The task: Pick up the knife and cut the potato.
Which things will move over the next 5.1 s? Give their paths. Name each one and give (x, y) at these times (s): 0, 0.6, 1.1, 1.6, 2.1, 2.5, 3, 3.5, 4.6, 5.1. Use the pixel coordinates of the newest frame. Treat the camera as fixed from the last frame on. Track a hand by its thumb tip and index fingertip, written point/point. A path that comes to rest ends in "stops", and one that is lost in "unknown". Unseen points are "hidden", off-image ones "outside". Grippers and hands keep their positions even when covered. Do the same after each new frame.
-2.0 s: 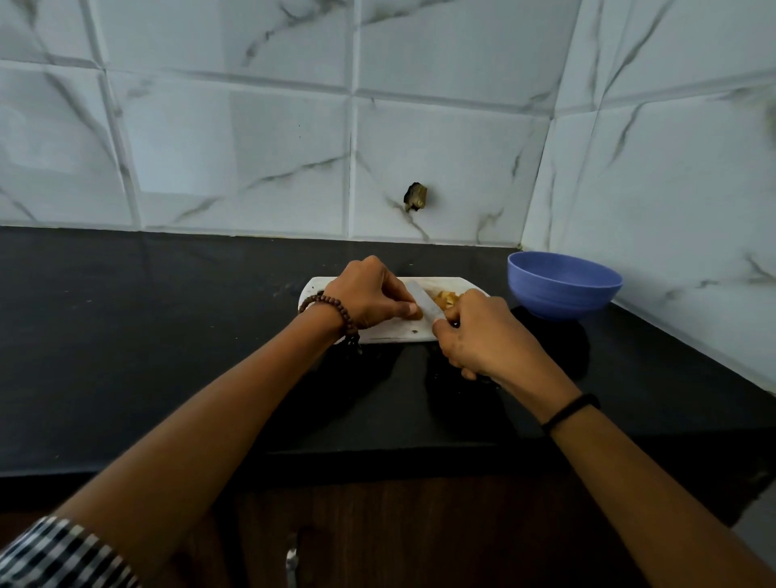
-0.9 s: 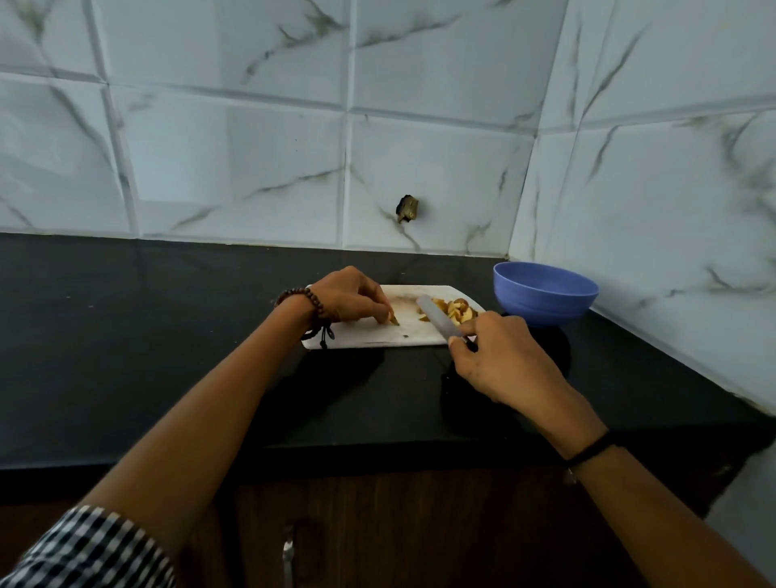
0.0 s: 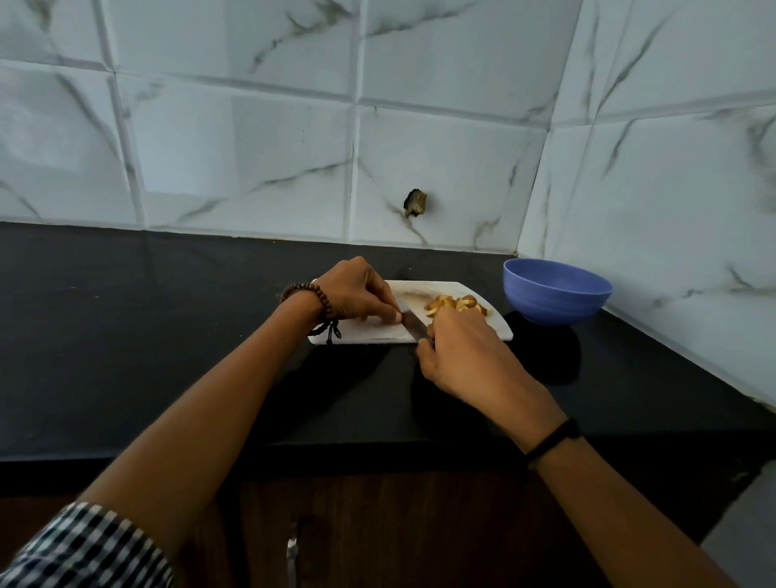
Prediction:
black-handled kitchen knife: (421, 332) (466, 327) (482, 319) (460, 322) (421, 334) (463, 323) (445, 316) (433, 304) (426, 319) (414, 315)
small potato chunk: hidden hidden hidden hidden hidden (358, 290) (351, 289) (395, 310) stops
small potato chunk: (399, 319) (408, 316) (435, 312) (436, 317) hidden hidden hidden hidden hidden hidden
left hand: (398, 316)/(397, 313) (405, 306)/(407, 305) (436, 308)/(431, 305) (431, 310)/(429, 305) (359, 264)/(363, 266) (314, 262)/(314, 266) (365, 287)/(368, 282) (396, 301)/(395, 297) (400, 309)/(398, 306) (402, 309)/(398, 306)
right hand: (417, 342)/(429, 340) (462, 330)/(464, 318) (476, 318)/(475, 305) (456, 327)/(459, 315) (422, 335)/(418, 328) (463, 326)/(463, 314) (444, 317)/(446, 308) (434, 309)/(436, 304) (427, 315)/(426, 311) (411, 314)/(423, 330)

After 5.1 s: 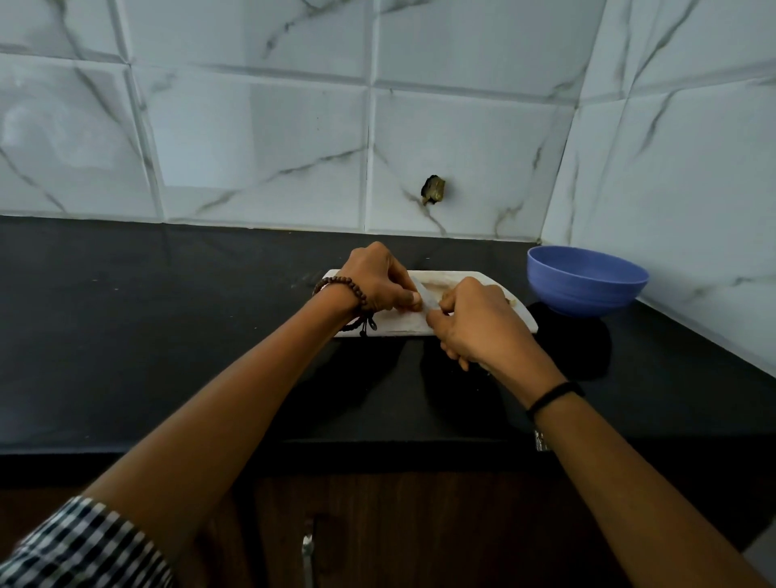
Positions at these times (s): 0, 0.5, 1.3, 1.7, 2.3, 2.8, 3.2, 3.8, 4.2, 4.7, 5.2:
black-handled kitchen knife: (433, 307) (447, 328) (456, 335) (483, 306) (436, 275) (438, 277) (441, 276) (442, 299) (437, 298) (433, 296) (430, 307)
right hand: (429, 305)/(442, 322) (448, 331)/(449, 335) (455, 341)/(457, 359) (473, 315)/(485, 324) (428, 301)/(430, 288) (429, 306)/(433, 290) (428, 302)/(435, 288) (437, 309)/(446, 306) (434, 304)/(444, 309) (433, 309)/(444, 305) (431, 324)/(438, 306)

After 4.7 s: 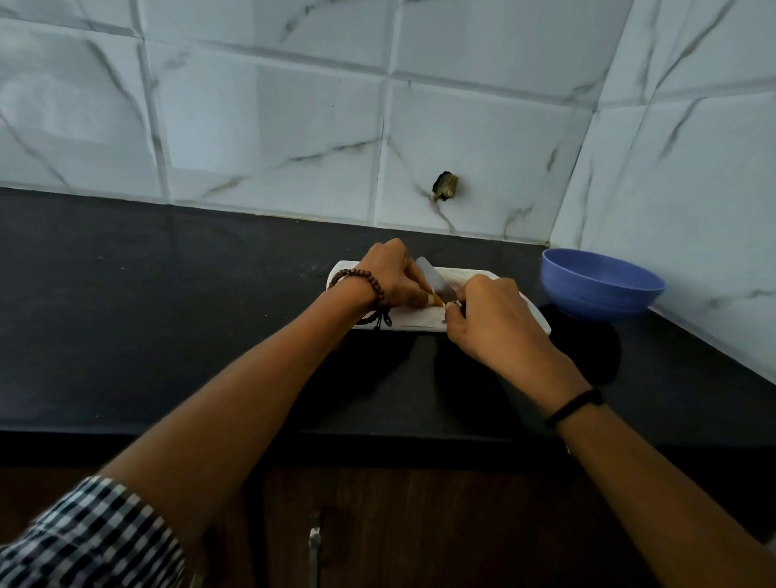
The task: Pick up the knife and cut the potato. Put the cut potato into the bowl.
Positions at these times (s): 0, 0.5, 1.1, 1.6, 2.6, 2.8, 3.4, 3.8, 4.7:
black-handled kitchen knife: (446, 293) (443, 304) (481, 329) (505, 302) (446, 299) (414, 294) (418, 313) stops
left hand: (431, 299)/(427, 293) (426, 298)/(426, 290) (429, 299)/(425, 294) (422, 296)/(433, 293) (377, 256)/(385, 253) (379, 254)/(387, 253) (411, 267)/(414, 267) (446, 272)/(449, 270) (487, 318)/(471, 282)
right hand: (447, 306)/(458, 303) (445, 321)/(452, 303) (479, 343)/(485, 337) (505, 308)/(504, 299) (452, 306)/(462, 312) (414, 294)/(429, 306) (445, 288)/(454, 296) (495, 313)/(514, 280) (555, 275)/(528, 268)

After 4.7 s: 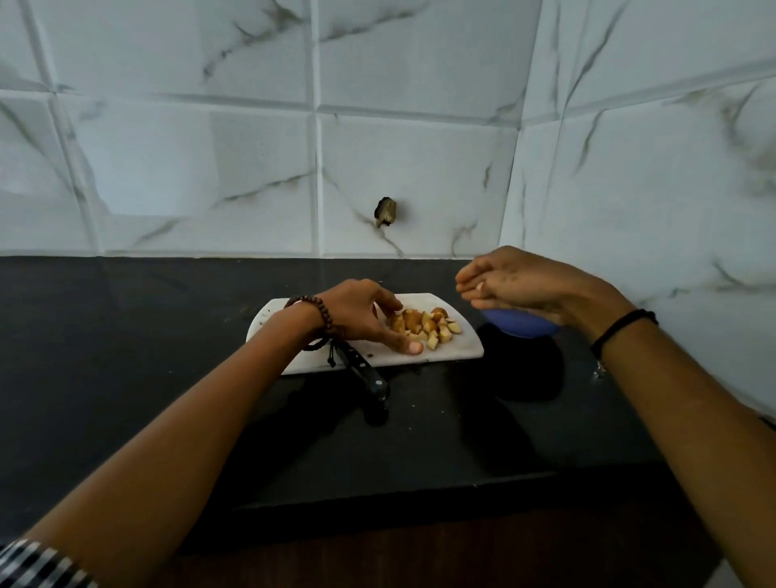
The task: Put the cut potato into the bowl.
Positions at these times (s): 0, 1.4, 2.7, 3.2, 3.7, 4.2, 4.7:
chopped potato pieces: (424, 326) (422, 306) (429, 315) (421, 315) (414, 315) (413, 312) (435, 251)
left hand: (417, 345)/(406, 308) (409, 315)/(413, 303) (478, 253)/(482, 254) (411, 336)/(406, 326) (401, 332)/(417, 311) (406, 320)/(420, 306) (431, 259)/(439, 251)
right hand: (481, 293)/(457, 288) (419, 308)/(411, 305) (491, 250)/(489, 250) (415, 318)/(410, 316) (423, 333)/(416, 321) (426, 324)/(422, 317) (448, 267)/(445, 260)

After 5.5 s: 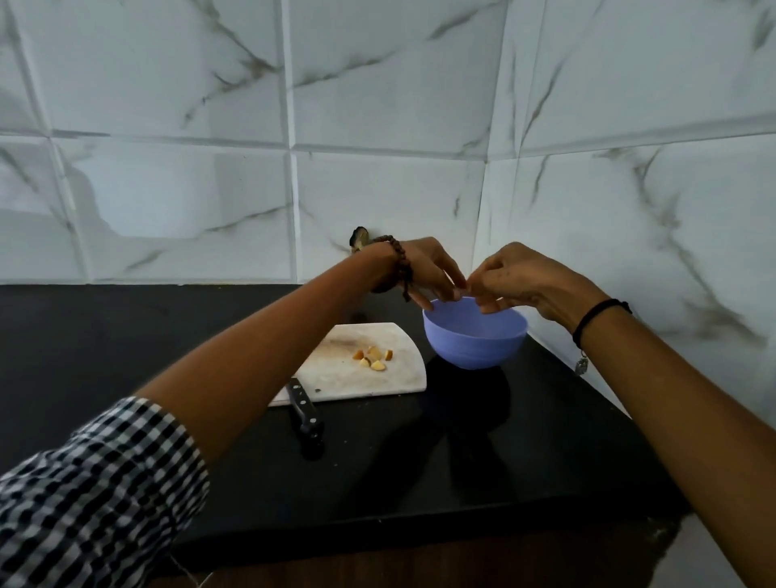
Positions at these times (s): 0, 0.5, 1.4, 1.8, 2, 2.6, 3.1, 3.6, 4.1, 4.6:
black-handled kitchen knife: (295, 387) (295, 387) (295, 387) (295, 387) (295, 387) (295, 387) (250, 401) (351, 385) (384, 376) (389, 381)
chopped potato pieces: (373, 358) (373, 360) (372, 325) (456, 292) (476, 313) hidden hidden hidden hidden hidden
left hand: (454, 296)/(462, 287) (356, 367)/(358, 340) (365, 332)/(373, 320) (443, 300)/(451, 289) (463, 319)/(469, 305) (392, 329)/(384, 332) (217, 348)/(225, 335) (226, 350)/(239, 342) (235, 356)/(249, 351) (244, 358)/(252, 351)
right hand: (475, 291)/(472, 293) (375, 367)/(388, 346) (366, 327)/(378, 328) (452, 294)/(456, 294) (484, 314)/(481, 312) (396, 323)/(391, 323) (249, 409)/(285, 395) (360, 390)/(367, 392) (377, 380)/(392, 370) (340, 358)/(348, 354)

